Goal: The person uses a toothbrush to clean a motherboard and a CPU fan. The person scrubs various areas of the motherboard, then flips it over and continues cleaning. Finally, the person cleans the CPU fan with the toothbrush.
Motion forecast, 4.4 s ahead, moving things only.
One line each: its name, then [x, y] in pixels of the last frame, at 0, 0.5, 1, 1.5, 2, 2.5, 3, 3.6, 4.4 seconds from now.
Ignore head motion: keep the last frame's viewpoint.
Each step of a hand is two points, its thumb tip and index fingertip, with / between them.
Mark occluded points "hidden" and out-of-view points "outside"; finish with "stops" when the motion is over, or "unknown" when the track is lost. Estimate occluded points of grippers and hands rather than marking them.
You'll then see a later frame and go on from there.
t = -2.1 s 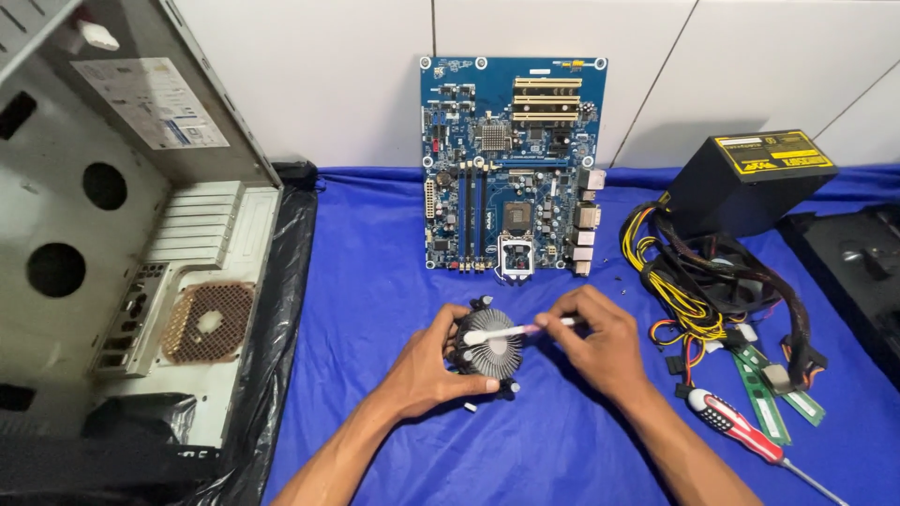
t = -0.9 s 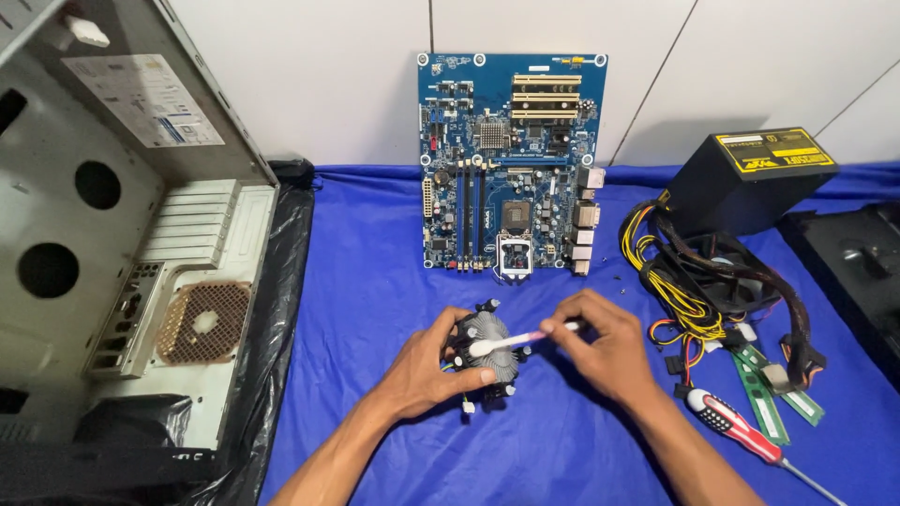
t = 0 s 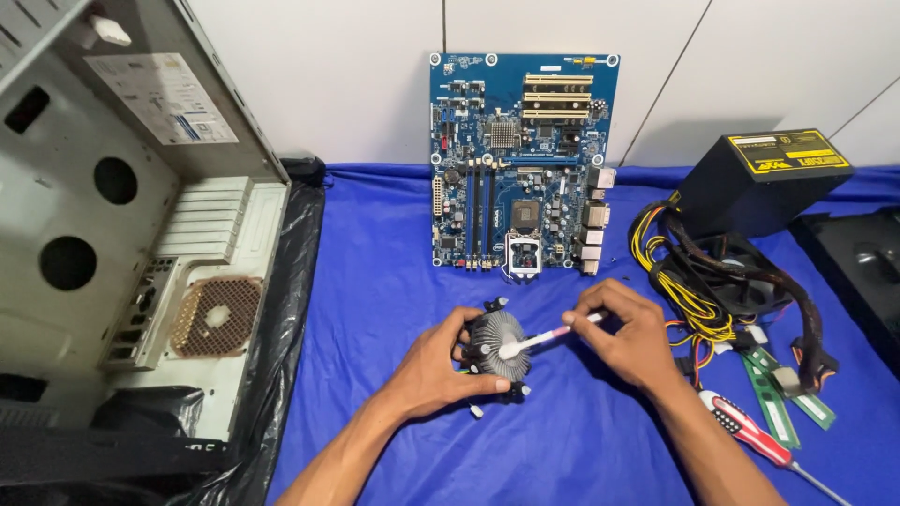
round finned CPU cooler fan: [495, 349] [494, 333] [496, 325] [499, 337] [489, 331] [488, 324] [496, 338] [490, 333] [497, 334]
white and pink toothbrush: [551, 335] [544, 336] [550, 325] [556, 329] [540, 320] [547, 314] [522, 329] [549, 322] [537, 340]
left hand: [508, 388]/[490, 319] [507, 371]/[480, 305] [505, 368]/[479, 282] [487, 349]/[477, 300] [455, 308]/[453, 291] [500, 370]/[468, 274] [509, 385]/[480, 295] [507, 371]/[482, 288] [504, 373]/[484, 288]
right hand: [564, 314]/[579, 321] [558, 318]/[572, 323] [566, 310]/[580, 314] [571, 314]/[584, 320] [556, 310]/[569, 318] [565, 305]/[578, 310] [541, 325]/[555, 321] [568, 312]/[579, 318] [555, 328]/[564, 329]

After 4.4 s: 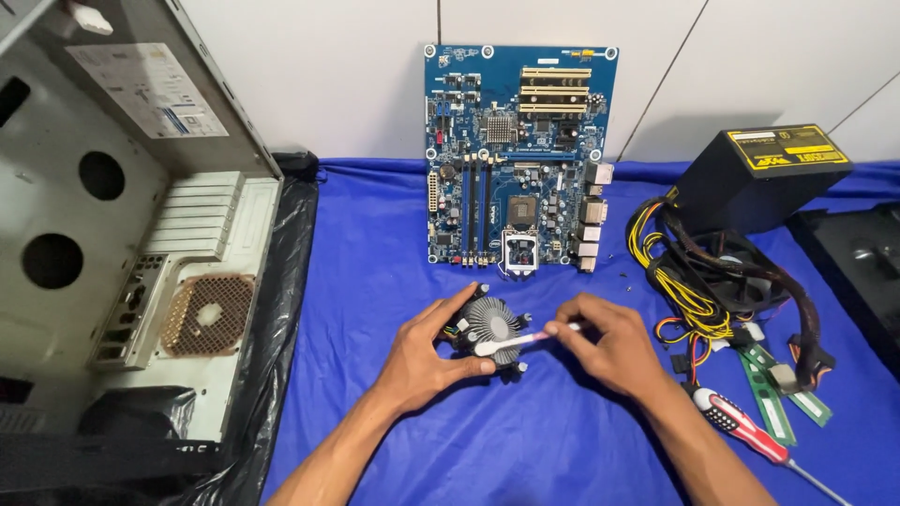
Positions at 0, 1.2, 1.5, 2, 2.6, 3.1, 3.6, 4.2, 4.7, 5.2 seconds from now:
white and pink toothbrush: [530, 337] [533, 340] [546, 339] [568, 330] [557, 327] [562, 330] [543, 336] [566, 334] [563, 336] [553, 346]
left hand: [495, 371]/[476, 286] [503, 390]/[474, 284] [498, 373]/[475, 287] [499, 371]/[478, 287] [526, 389]/[489, 284] [474, 378]/[479, 288] [493, 388]/[485, 290] stops
right hand: [548, 326]/[557, 327] [550, 327]/[558, 327] [564, 325]/[575, 328] [588, 318]/[601, 320] [575, 318]/[589, 320] [579, 317]/[596, 321] [556, 328]/[570, 331] [583, 320]/[597, 324] [577, 325]/[593, 330] [569, 325]/[587, 334]

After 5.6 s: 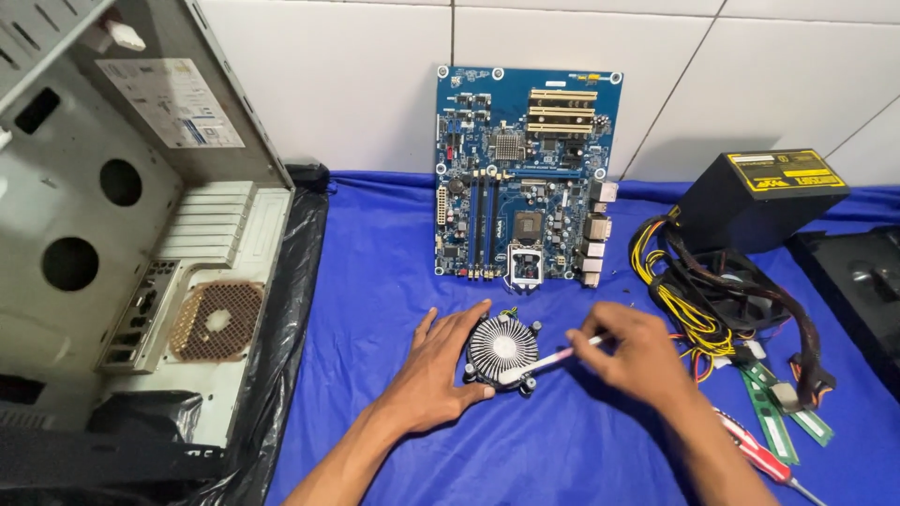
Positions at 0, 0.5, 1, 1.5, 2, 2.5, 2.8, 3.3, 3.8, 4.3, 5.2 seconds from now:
white and pink toothbrush: [553, 358] [578, 342] [581, 334] [551, 361] [582, 344] [552, 355] [557, 334] [543, 324] [544, 339] [525, 351] [560, 335]
right hand: [570, 335]/[587, 347] [599, 321]/[615, 332] [603, 315]/[624, 327] [567, 340]/[588, 350] [601, 318]/[622, 333] [570, 329]/[588, 343] [579, 318]/[594, 325] [565, 312]/[580, 321] [569, 316]/[587, 332] [551, 330]/[571, 342] [581, 316]/[597, 322]

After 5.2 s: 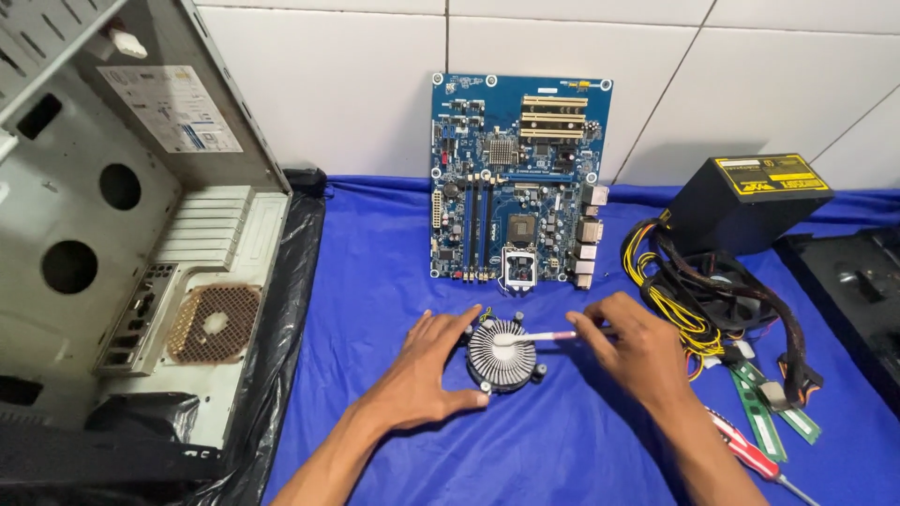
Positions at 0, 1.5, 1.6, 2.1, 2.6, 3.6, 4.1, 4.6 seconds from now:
white and pink toothbrush: [551, 336] [537, 357] [531, 360] [541, 351] [551, 340] [539, 343] [560, 341] [538, 343]
left hand: [488, 403]/[481, 307] [501, 410]/[483, 329] [505, 411]/[485, 331] [509, 394]/[483, 333] [498, 394]/[475, 360] [515, 409]/[487, 320] [507, 408]/[499, 323] [505, 403]/[493, 310]
right hand: [572, 317]/[588, 323] [557, 324]/[574, 334] [545, 328]/[565, 336] [562, 318]/[576, 325] [574, 313]/[590, 322] [563, 314]/[579, 324] [585, 305]/[601, 323] [564, 313]/[580, 324]

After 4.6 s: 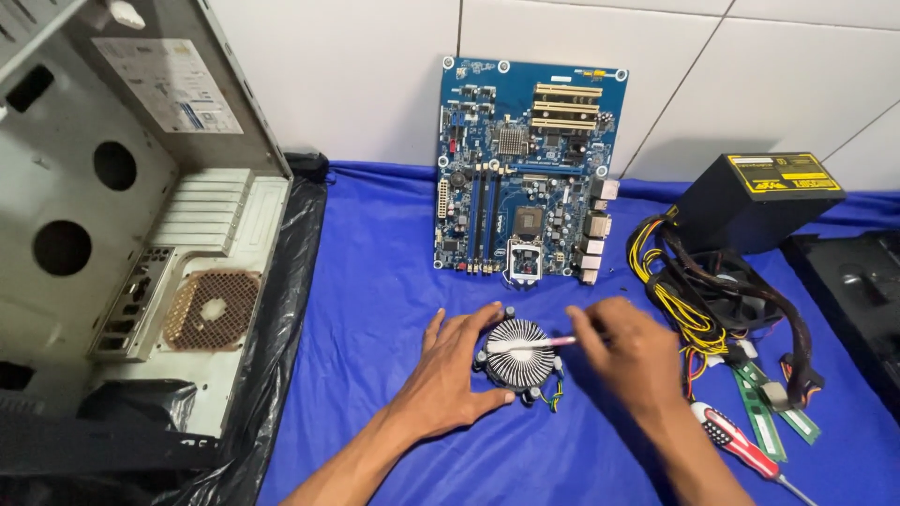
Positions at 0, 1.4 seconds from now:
left hand: [511, 402]/[501, 307] [513, 400]/[489, 343]

